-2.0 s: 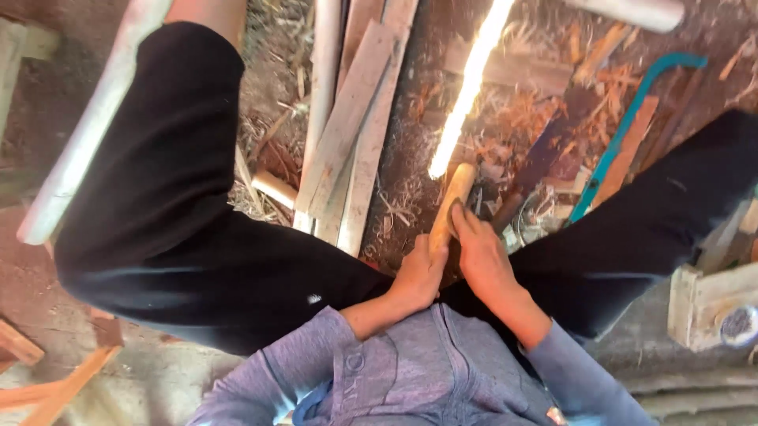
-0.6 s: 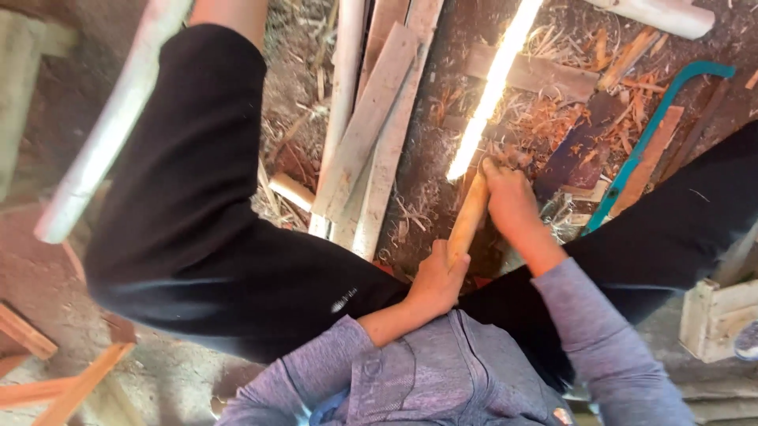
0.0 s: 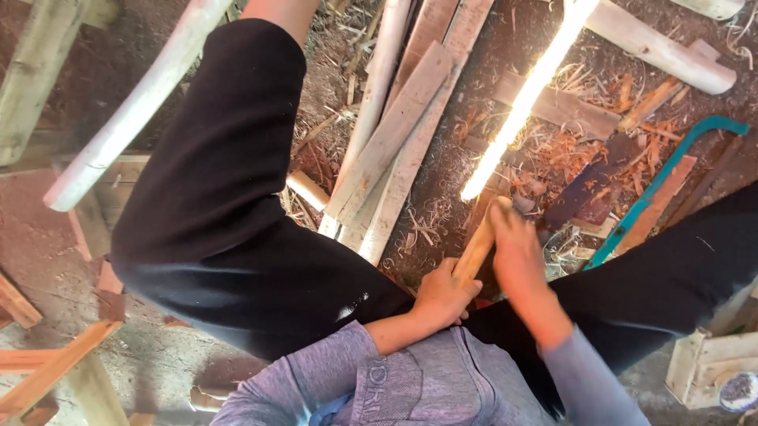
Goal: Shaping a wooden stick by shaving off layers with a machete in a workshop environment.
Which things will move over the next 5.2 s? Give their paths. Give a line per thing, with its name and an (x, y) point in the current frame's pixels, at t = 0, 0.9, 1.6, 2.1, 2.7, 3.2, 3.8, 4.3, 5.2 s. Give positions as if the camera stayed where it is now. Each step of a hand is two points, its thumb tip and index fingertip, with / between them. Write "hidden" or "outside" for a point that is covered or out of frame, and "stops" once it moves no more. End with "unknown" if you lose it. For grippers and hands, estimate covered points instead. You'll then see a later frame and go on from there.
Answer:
reddish-brown sandpaper piece: (497, 211) (506, 205) hidden hidden (495, 195) (511, 188) (502, 191) stops
left hand: (478, 285)/(461, 272) (470, 289)/(457, 277) (466, 289)/(452, 276) (463, 291)/(450, 276) (463, 286)/(447, 271) (474, 274)/(451, 272) (471, 278)/(452, 269) (469, 275)/(453, 265) (466, 283)/(448, 259)
right hand: (504, 239)/(492, 205) (515, 229)/(502, 195) (500, 253)/(490, 215) (508, 228)/(501, 197) (500, 211)/(488, 194) (522, 211)/(505, 186) (507, 222)/(490, 192) (500, 255)/(482, 216) (506, 201)/(507, 206)

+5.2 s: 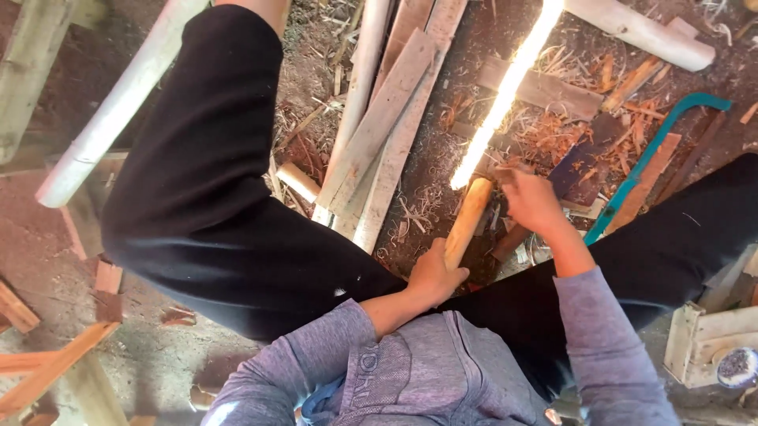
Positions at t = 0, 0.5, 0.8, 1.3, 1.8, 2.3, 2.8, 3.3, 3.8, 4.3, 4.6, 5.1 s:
short yellowish wooden stick: (465, 226) (456, 207) (446, 209) (468, 196) (473, 185) (501, 190) (474, 174) (490, 194) (488, 207) (490, 214) (485, 223) (481, 228)
reddish-brown sandpaper piece: (500, 176) (518, 205) (508, 218) (527, 225) hidden hidden hidden (511, 199) (528, 158) (531, 155) (488, 205) hidden
left hand: (465, 271)/(447, 249) (471, 220)/(450, 196) (500, 220)/(486, 205) (472, 196)/(464, 197) (486, 192)/(474, 174) (483, 201)/(477, 167) (445, 191)/(426, 179) (458, 228)/(441, 206) (457, 224)/(462, 232) (470, 232)/(470, 250) (456, 231)/(466, 256) (454, 233)/(470, 254)
right hand: (501, 189)/(503, 194) (521, 214)/(518, 209) (506, 228)/(499, 221) (522, 221)/(513, 218) outside/(751, 179) (509, 182)/(506, 168) (501, 181)/(504, 170) (508, 219)/(502, 202) (517, 182)/(513, 176) (523, 183)/(522, 171) (494, 228)/(486, 212) (497, 215)/(493, 200)

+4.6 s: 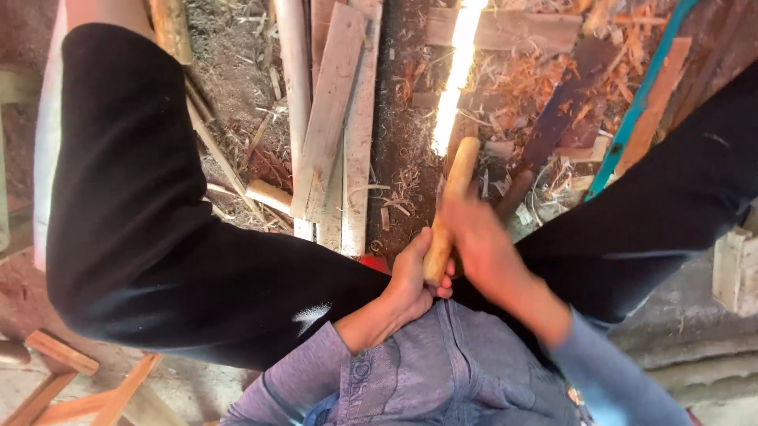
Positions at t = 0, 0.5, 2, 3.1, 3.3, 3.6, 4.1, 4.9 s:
reddish-brown sandpaper piece: (443, 195) hidden hidden (457, 133) (473, 135) hidden hidden (476, 147)
left hand: (424, 225)/(444, 247) (424, 227)/(447, 244) (427, 226)/(443, 236) (423, 227)/(432, 224) (419, 223)/(435, 221) (420, 223)/(439, 225) (420, 212)/(439, 231) (429, 218)/(448, 239)
right hand: (454, 218)/(444, 202) (456, 202)/(451, 185) (441, 236)/(429, 218) (450, 152)/(445, 146) (482, 161)/(477, 161) (465, 185)/(456, 179) (456, 174)/(447, 163) (475, 148)/(481, 173)

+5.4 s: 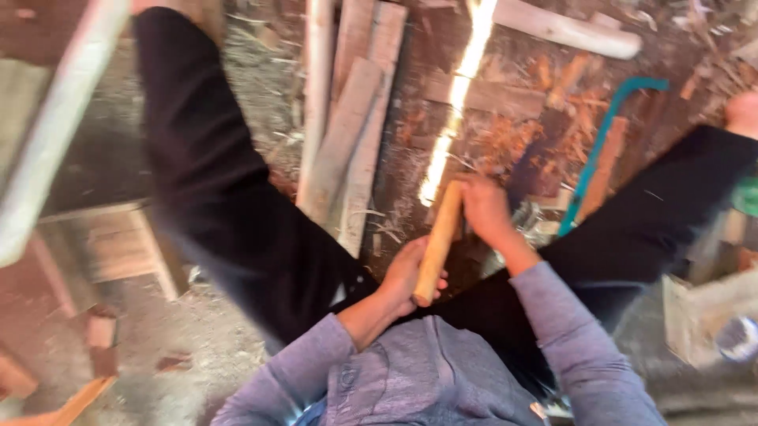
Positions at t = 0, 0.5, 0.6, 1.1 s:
short yellowish wooden stick: (438, 243) (429, 232) stops
reddish-brown sandpaper piece: (464, 179) (453, 164) (452, 162) hidden
left hand: (420, 241)/(433, 237) (422, 237)/(422, 238) (424, 239)/(419, 236) (421, 247)/(420, 249)
right hand: (461, 188)/(461, 182) (445, 170)/(450, 165) (444, 170)/(449, 165) (444, 217)/(441, 203)

